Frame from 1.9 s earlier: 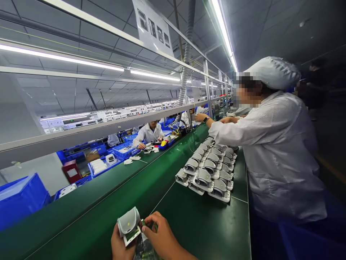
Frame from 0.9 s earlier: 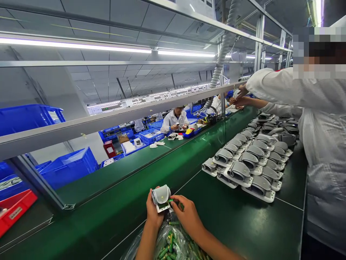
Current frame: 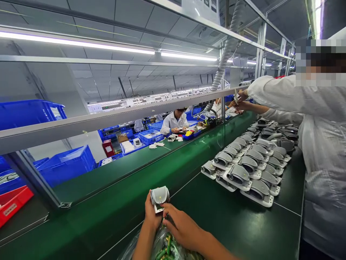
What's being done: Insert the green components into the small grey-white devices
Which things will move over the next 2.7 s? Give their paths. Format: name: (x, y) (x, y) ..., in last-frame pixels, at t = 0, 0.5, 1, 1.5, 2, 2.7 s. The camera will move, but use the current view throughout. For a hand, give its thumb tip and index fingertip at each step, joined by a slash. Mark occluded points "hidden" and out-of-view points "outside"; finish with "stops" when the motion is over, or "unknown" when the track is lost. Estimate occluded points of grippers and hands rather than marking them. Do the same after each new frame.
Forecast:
green batteries: (167, 215) (168, 207) (168, 200) (170, 203) (164, 208) (174, 200)

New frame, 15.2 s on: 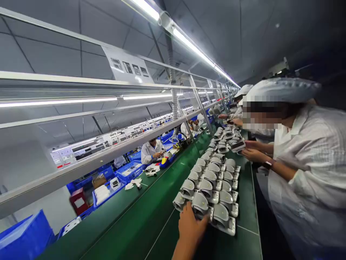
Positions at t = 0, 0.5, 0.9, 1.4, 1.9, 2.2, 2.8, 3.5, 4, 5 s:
grey-white device: (201, 206) (136, 232) outside outside outside outside outside outside outside outside
green batteries: hidden hidden (148, 253) outside outside outside outside outside outside outside
left hand: (210, 218)/(192, 202) (140, 242)/(131, 231) outside outside outside outside outside outside outside outside

